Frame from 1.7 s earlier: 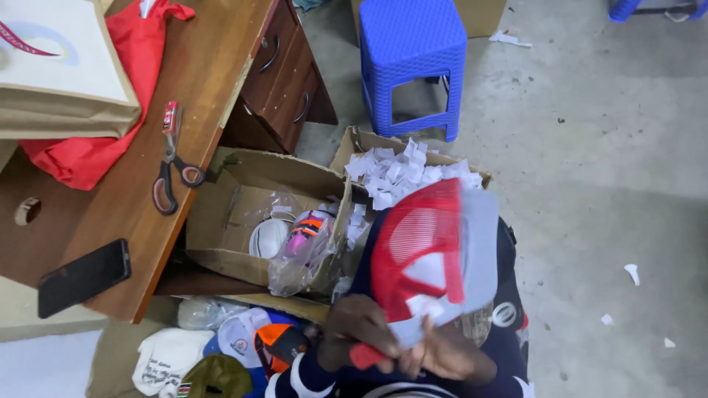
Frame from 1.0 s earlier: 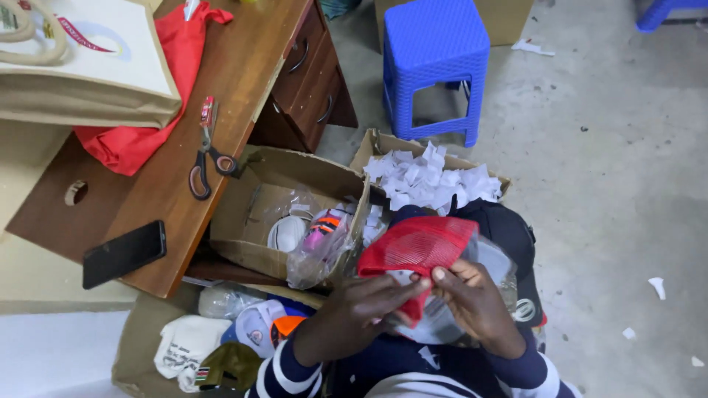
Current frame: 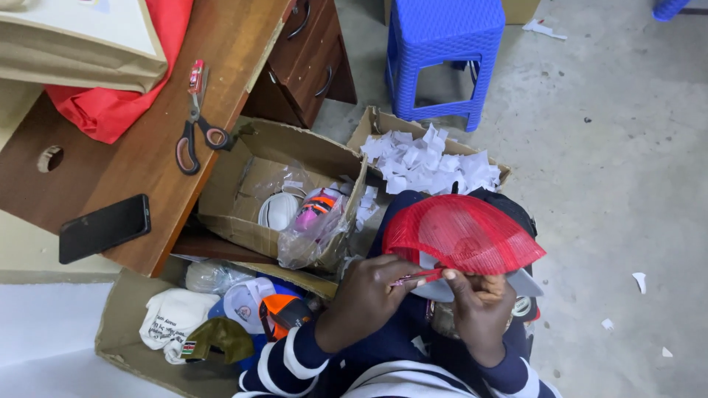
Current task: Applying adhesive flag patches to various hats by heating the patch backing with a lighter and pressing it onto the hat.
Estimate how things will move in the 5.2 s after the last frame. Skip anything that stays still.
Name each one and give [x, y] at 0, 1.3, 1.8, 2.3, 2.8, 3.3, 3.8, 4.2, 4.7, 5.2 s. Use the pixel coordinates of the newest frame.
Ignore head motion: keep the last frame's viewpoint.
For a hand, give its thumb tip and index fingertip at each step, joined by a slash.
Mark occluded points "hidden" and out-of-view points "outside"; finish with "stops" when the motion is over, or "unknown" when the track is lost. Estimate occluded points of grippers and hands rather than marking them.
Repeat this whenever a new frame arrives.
red and grey mesh cap: [461, 243] [456, 235] [452, 226] [456, 232] [449, 231] [446, 231] [266, 280] [269, 318] stops
camouflage mesh cap with flag patch: [445, 320] [445, 320] [445, 320] [445, 320] [445, 320] [445, 320] [445, 320] [462, 271] [445, 257] [466, 258]
left hand: [416, 281]/[430, 269] [403, 283]/[419, 269] [424, 266]/[426, 266] [429, 265]/[428, 262] [429, 275]/[428, 263] [426, 279]/[432, 278] [262, 332]/[274, 311] [369, 292]/[380, 288] [428, 279]/[416, 273] [425, 273]/[426, 255]
right hand: [448, 268]/[457, 265] [434, 270]/[437, 261] [444, 254]/[448, 256] [435, 265]/[434, 265] [442, 261]/[435, 258] [439, 257]/[430, 257] [474, 295]/[464, 310] [480, 288]/[487, 285] [490, 303]/[460, 283] [472, 317]/[468, 296]

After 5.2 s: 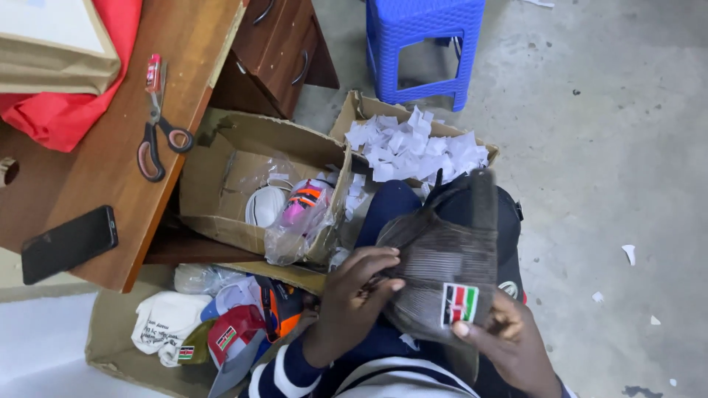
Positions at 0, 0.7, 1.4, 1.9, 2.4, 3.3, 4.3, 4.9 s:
camouflage mesh cap with flag patch: [440, 271] [438, 270] [434, 266] [434, 266] [432, 267] [437, 270] [434, 274] [428, 282]
left hand: [402, 285]/[402, 264] [425, 313]/[428, 282] [423, 307]/[430, 284] [420, 303]/[427, 283] [422, 300]/[426, 285] [422, 303]/[426, 284] [419, 304]/[423, 286] [415, 301]/[415, 275]
right hand: [456, 322]/[452, 299] [466, 284]/[445, 289] [463, 286]/[449, 304] [465, 286]/[447, 298] [461, 284]/[444, 297] [459, 290]/[446, 305] [459, 294]/[442, 301] [457, 295]/[437, 290]

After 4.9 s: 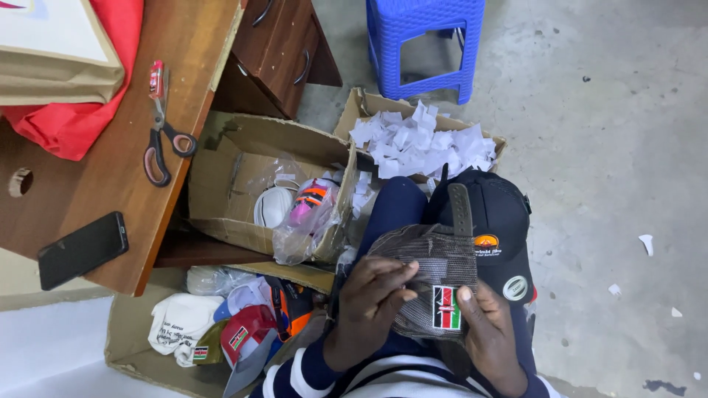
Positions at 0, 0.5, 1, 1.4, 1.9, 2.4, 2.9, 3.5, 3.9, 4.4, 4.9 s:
left hand: [418, 295]/[417, 269] [423, 293]/[424, 278] [421, 299]/[426, 282] [419, 301]/[430, 286] [425, 307]/[429, 286] [424, 311]/[430, 290] [421, 303]/[428, 288] [427, 303]/[430, 282] [420, 299]/[429, 287] stops
right hand: [462, 289]/[441, 284] [461, 292]/[442, 285] [468, 285]/[448, 285] [465, 288]/[446, 299] [469, 286]/[451, 293] [467, 287]/[446, 288] [467, 287]/[446, 287] [471, 290]/[451, 300] [465, 291]/[440, 296] [463, 291]/[440, 297] [467, 288]/[446, 297]

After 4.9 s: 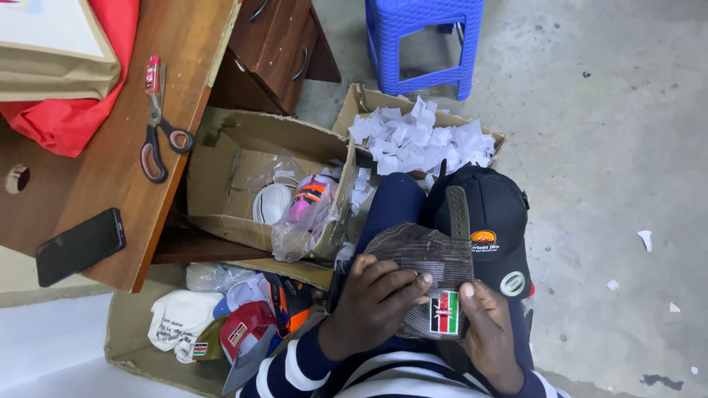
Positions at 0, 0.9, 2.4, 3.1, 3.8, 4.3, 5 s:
small metal thread snips: [433, 295] [433, 297] [439, 301] [439, 297] [439, 305] stops
left hand: [420, 294]/[429, 280] [419, 298]/[429, 284] [432, 308]/[434, 287] [431, 301]/[433, 283] [432, 312]/[432, 292] [436, 312]/[436, 292] [434, 310]/[437, 297]
right hand: [465, 284]/[443, 293] [464, 284]/[443, 289] [470, 279]/[454, 295] [471, 279]/[450, 287] [474, 274]/[454, 285] [475, 275]/[460, 293] [469, 276]/[453, 294]

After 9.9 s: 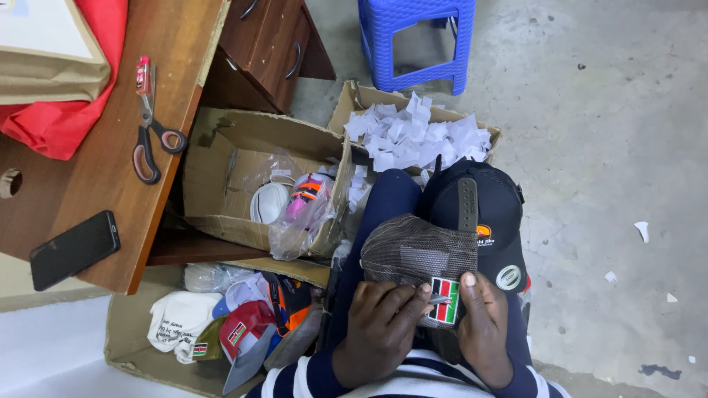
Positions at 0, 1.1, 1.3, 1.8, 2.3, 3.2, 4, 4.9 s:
camouflage mesh cap with flag patch: [420, 266] [423, 265] [428, 263] [429, 261] [434, 260] [433, 258] [433, 258] [419, 262]
left hand: [429, 305]/[428, 288] [420, 308]/[420, 286] [425, 310]/[423, 288] [428, 309]/[421, 286] [429, 310]/[424, 285] [435, 308]/[430, 285] [429, 304]/[423, 284] [382, 258]/[386, 226]
right hand: [468, 275]/[451, 294] [468, 272]/[455, 297] [472, 275]/[455, 296] [475, 271]/[452, 268] [480, 277]/[459, 278] [478, 270]/[463, 292] [479, 273]/[462, 292] [466, 259]/[438, 258]

